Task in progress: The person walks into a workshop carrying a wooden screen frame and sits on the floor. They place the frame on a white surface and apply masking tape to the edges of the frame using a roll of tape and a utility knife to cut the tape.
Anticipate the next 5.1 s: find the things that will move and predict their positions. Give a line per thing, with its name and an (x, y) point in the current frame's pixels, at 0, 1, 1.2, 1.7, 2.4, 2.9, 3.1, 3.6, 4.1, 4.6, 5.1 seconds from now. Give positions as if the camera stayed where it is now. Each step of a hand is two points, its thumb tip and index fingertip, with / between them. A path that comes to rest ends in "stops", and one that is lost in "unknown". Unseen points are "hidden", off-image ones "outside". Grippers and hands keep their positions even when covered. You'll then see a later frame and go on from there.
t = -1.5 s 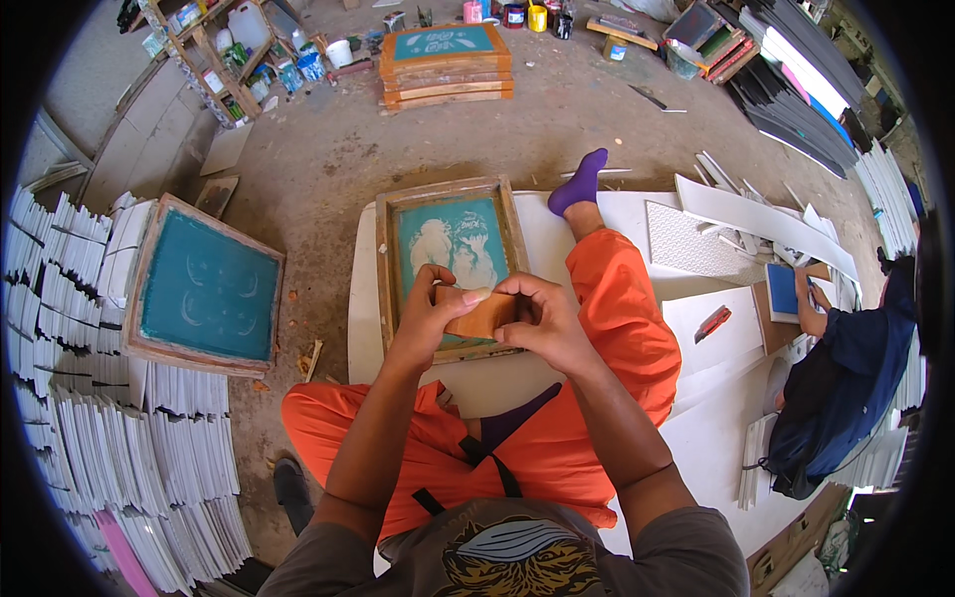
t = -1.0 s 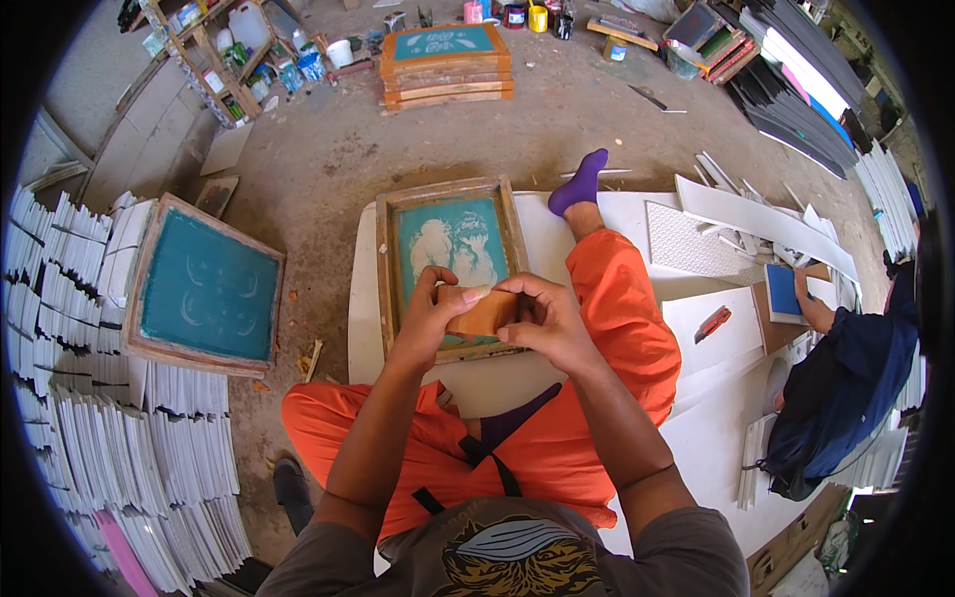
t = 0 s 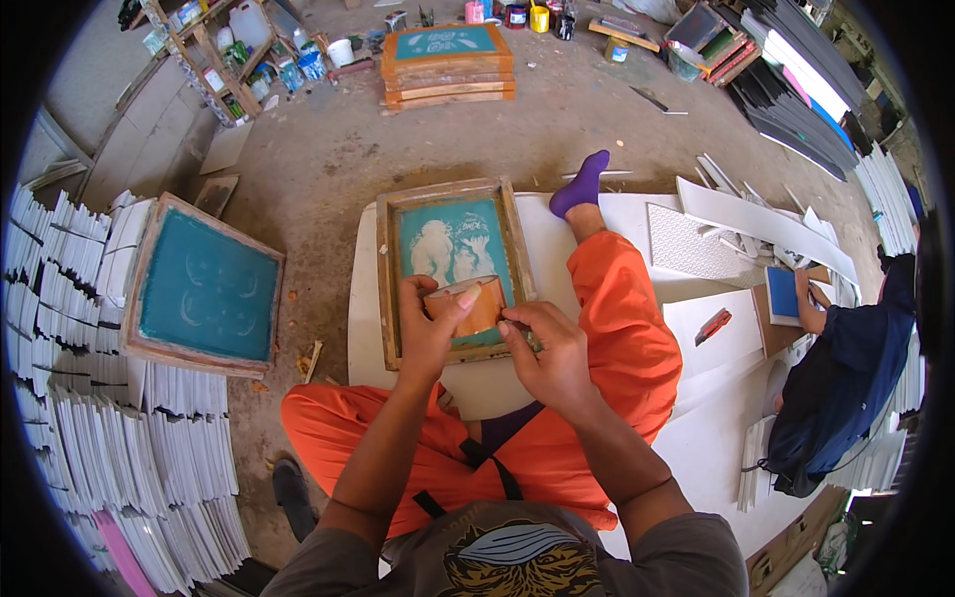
roll of brown tape: (467, 306) (472, 305) (472, 305) (478, 309) (482, 315) (482, 317) (482, 318) (485, 320) (484, 318) (503, 317) (493, 318)
left hand: (468, 294)/(437, 284) (474, 297)/(437, 287) (469, 294)/(438, 286) (475, 297)/(444, 291) (470, 301)/(452, 300) (473, 304)/(450, 301) (468, 310)/(450, 304) (445, 316)/(449, 308) (439, 318)/(467, 302) (512, 327)/(500, 295) (506, 311)/(496, 290)
right hand: (507, 326)/(511, 314) (517, 321)/(522, 314) (518, 322)/(524, 313) (516, 319)/(519, 316) (522, 315)/(526, 308) (517, 314)/(523, 314) (519, 311)/(524, 312) (541, 295)/(535, 304) (533, 289)/(532, 295) (513, 294)/(519, 298) (501, 295)/(509, 296)

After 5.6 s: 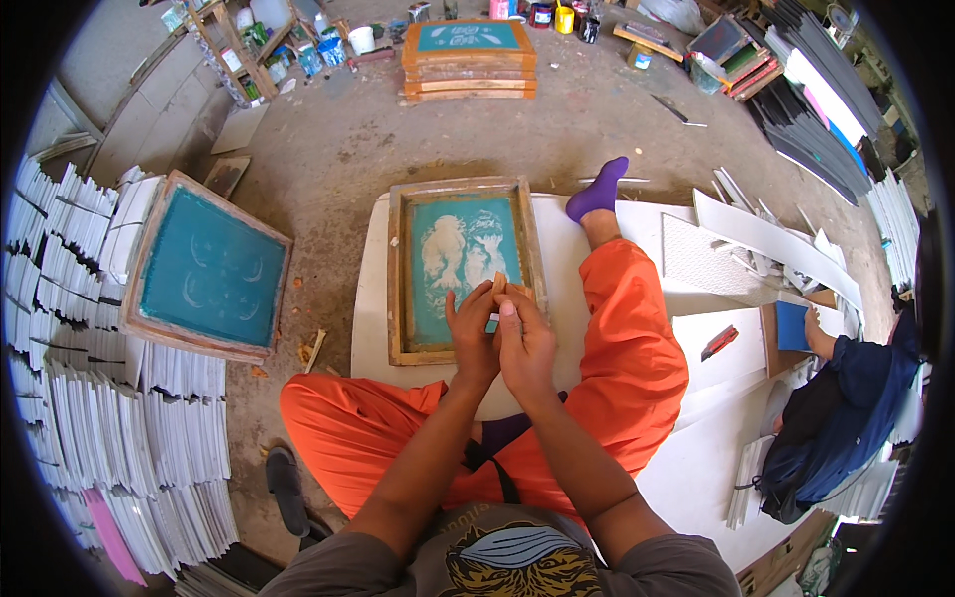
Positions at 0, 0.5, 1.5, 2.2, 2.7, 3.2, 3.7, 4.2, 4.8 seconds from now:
roll of brown tape: (494, 319) (511, 331) (514, 370) (513, 371) (474, 369) (484, 372) (488, 358) (494, 351) (528, 351)
left hand: (509, 311)/(504, 290) (492, 309)/(492, 305) (471, 355)/(471, 366) (474, 355)/(470, 359) (433, 350)/(427, 350) (445, 354)/(438, 354) (443, 358)/(442, 360) (434, 344)/(436, 348) (399, 346)/(402, 348)
right hand: (507, 305)/(501, 298) (498, 341)/(534, 309) (522, 370)/(529, 352) (522, 373)/(530, 353) (487, 376)/(488, 355) (497, 379)/(496, 358) (492, 373)/(491, 343) (482, 376)/(485, 333) (520, 371)/(514, 332)

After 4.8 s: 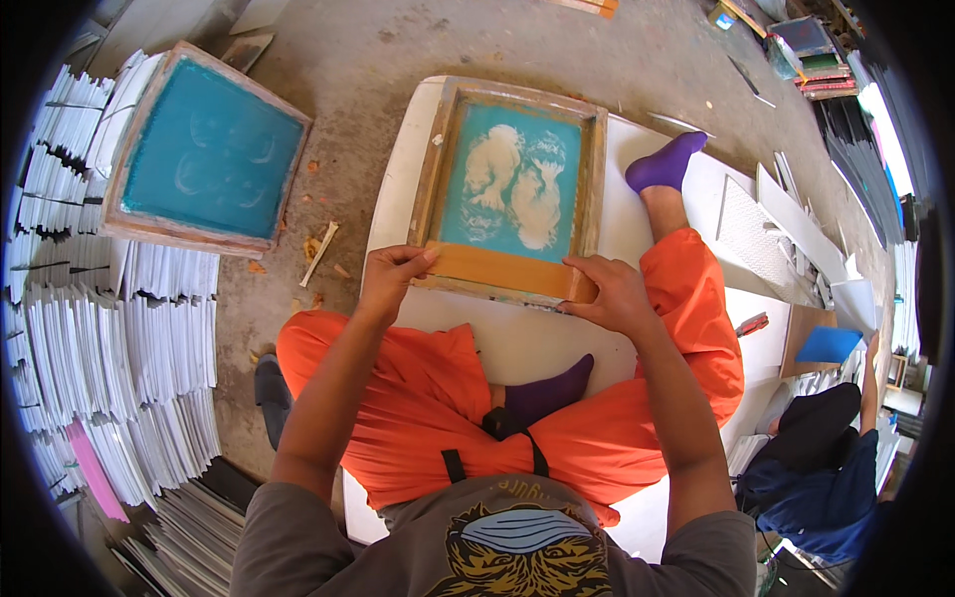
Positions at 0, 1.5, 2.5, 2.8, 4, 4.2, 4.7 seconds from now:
roll of brown tape: (580, 285) (608, 310) (607, 297) (600, 294) (598, 294) hidden hidden
left hand: (430, 252)/(432, 255) (419, 274)/(417, 278) (421, 272)/(418, 278) (419, 273)/(415, 278) stops
right hand: (565, 306)/(568, 259) (593, 334)/(603, 290) (596, 288)/(606, 289) (589, 288)/(601, 286) (586, 289)/(603, 281) (585, 286)/(605, 284) (591, 279)/(614, 283)

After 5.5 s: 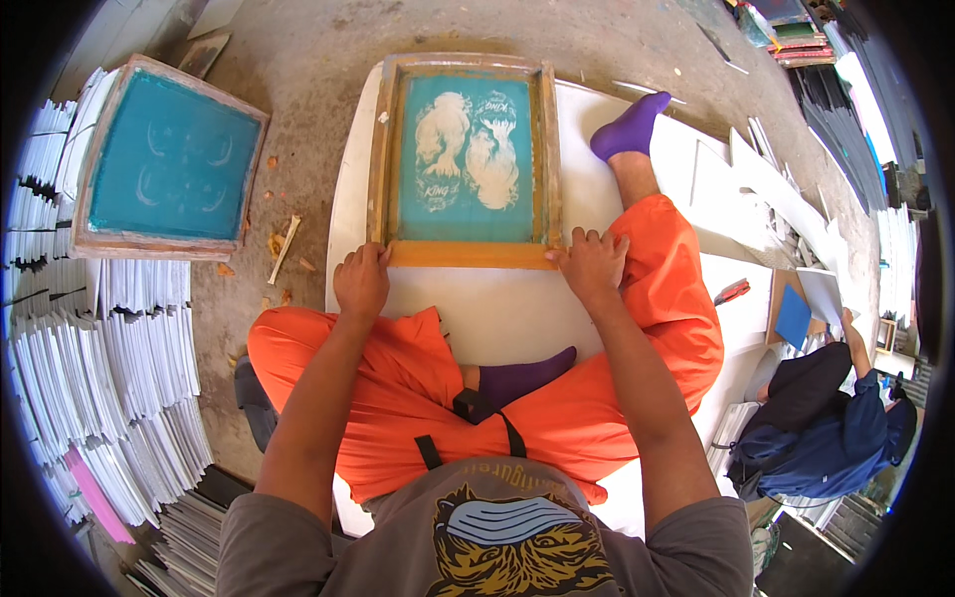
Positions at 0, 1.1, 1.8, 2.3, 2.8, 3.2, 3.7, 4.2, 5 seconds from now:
red utility knife: (733, 293) (733, 293) (732, 291) (734, 245) (560, 270) (559, 261) (556, 260) stops
left hand: (386, 253)/(378, 254) (369, 250)/(362, 249) (358, 249)/(349, 248) (365, 250)/(356, 249) (379, 248)/(374, 251) stops
right hand: (551, 255)/(582, 241) (632, 221)/(654, 208) (715, 299)/(716, 285) (725, 250)/(730, 243) (558, 281)/(562, 256) (560, 274)/(559, 248) (559, 273)/(559, 247) (558, 276)/(559, 248) (555, 280)/(555, 263)

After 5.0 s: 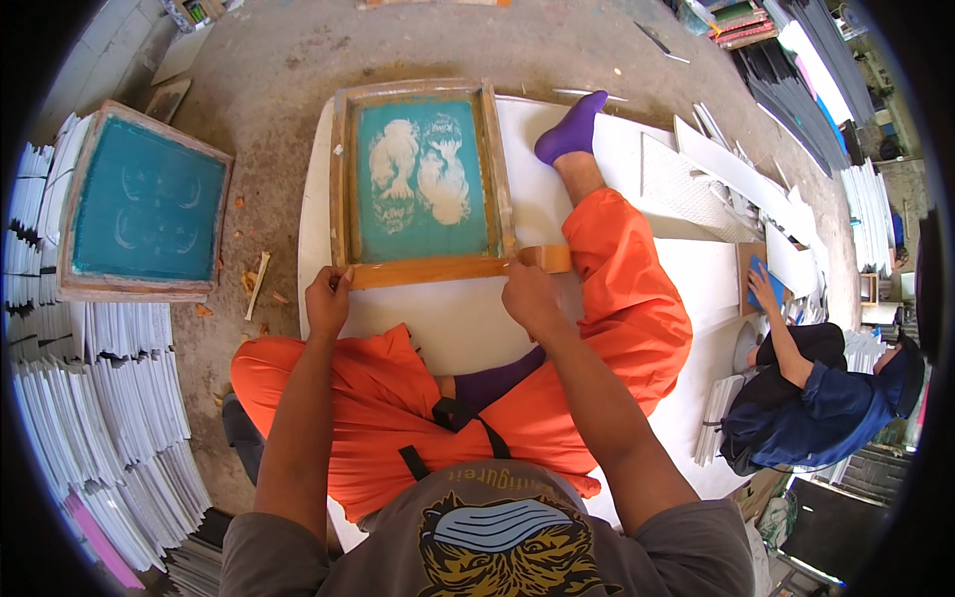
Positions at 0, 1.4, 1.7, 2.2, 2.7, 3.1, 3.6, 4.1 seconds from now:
red utility knife: (510, 267) (534, 170) (535, 183) (545, 199) stops
left hand: (348, 271)/(344, 275) (341, 272)/(338, 277) (340, 272)/(338, 277) (334, 257)/(332, 262) (306, 226)/(306, 230) (342, 272)/(337, 277) stops
right hand: (518, 283)/(516, 268) (534, 186)/(540, 158) (533, 197)/(541, 173) (533, 286)/(537, 261) (541, 295)/(540, 264) (542, 274)/(537, 260) (536, 267)/(520, 257) (535, 268)/(520, 257)

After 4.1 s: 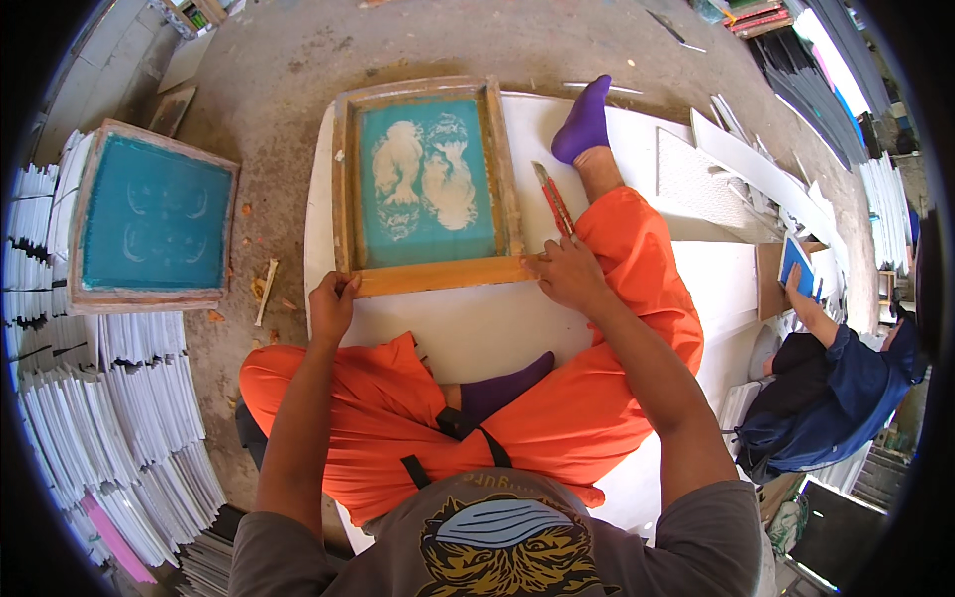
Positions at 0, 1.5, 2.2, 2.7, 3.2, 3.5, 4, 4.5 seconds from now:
red utility knife: (554, 201) (559, 178) (532, 280) (528, 274) (526, 274) (524, 273) (537, 280) (553, 191)
right hand: (544, 274)/(529, 262) (562, 196)/(568, 193) (548, 299)/(536, 267) (543, 298)/(535, 267) (540, 299)/(535, 266) (539, 301)/(535, 267) (550, 296)/(549, 267) (549, 187)/(554, 185)

